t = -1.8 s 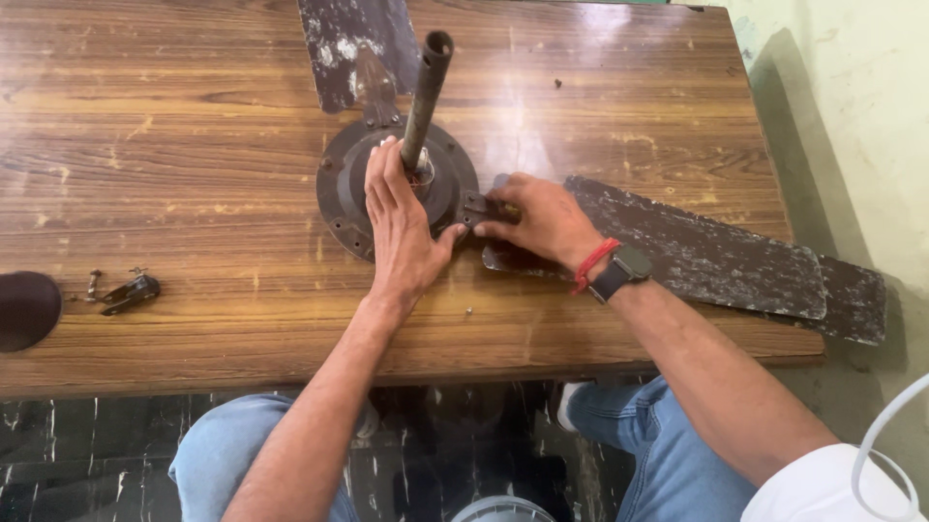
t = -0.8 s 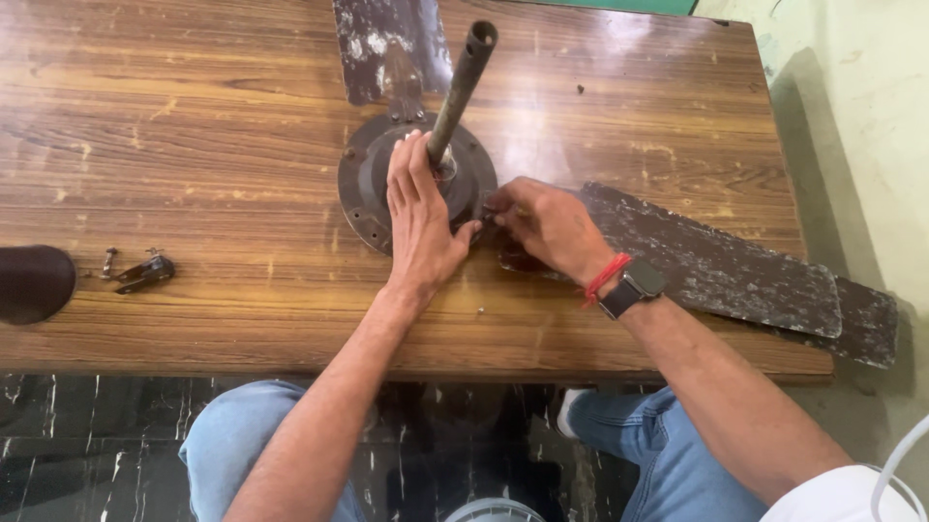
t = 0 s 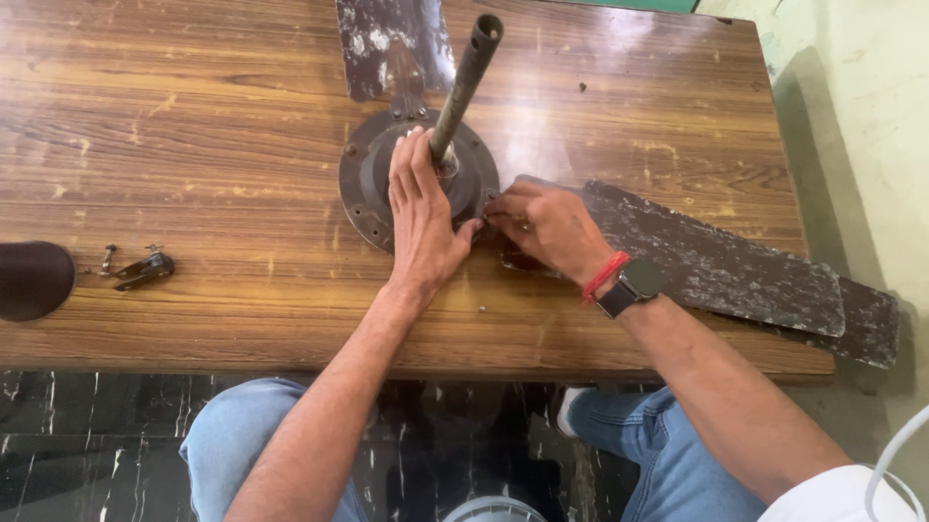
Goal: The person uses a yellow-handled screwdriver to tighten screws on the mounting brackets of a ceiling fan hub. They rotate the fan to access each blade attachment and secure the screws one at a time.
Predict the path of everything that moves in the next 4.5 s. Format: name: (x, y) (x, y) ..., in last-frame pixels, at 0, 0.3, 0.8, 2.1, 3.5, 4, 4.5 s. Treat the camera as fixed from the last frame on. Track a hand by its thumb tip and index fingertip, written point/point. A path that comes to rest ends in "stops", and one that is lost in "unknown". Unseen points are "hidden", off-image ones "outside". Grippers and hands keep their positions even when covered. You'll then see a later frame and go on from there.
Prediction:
yellow-handled screwdriver: (523, 223) (523, 224) hidden hidden (510, 189) stops
right hand: (500, 224)/(489, 212) (504, 225)/(491, 211) (499, 225)/(488, 208) (516, 169)/(514, 201) (524, 195)/(509, 171) (515, 197)/(499, 175) (506, 197)/(498, 151)

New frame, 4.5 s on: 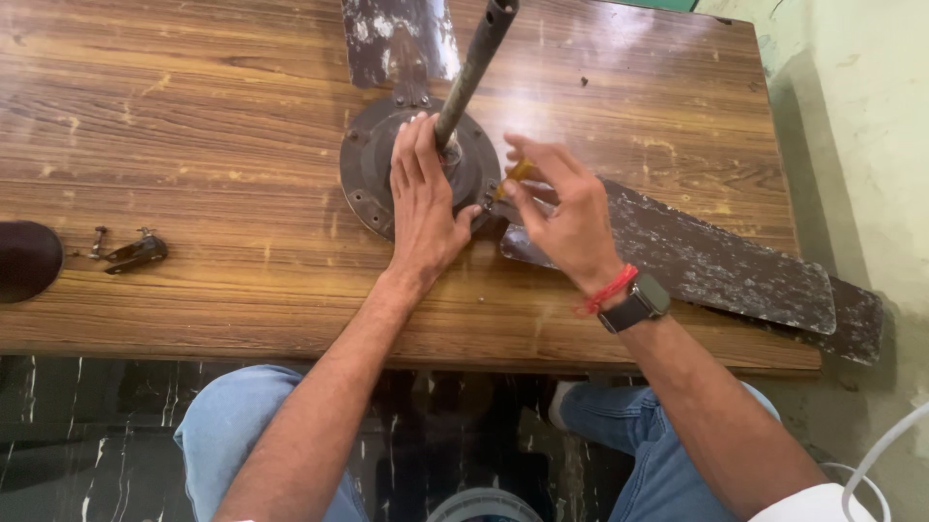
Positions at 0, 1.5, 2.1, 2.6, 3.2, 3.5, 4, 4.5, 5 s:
right hand: (509, 187)/(504, 140) (513, 178)/(522, 153) (514, 171)/(518, 157) (516, 168)/(516, 152) (520, 163)/(520, 153) (520, 167)/(519, 146) (518, 168)/(520, 160) stops

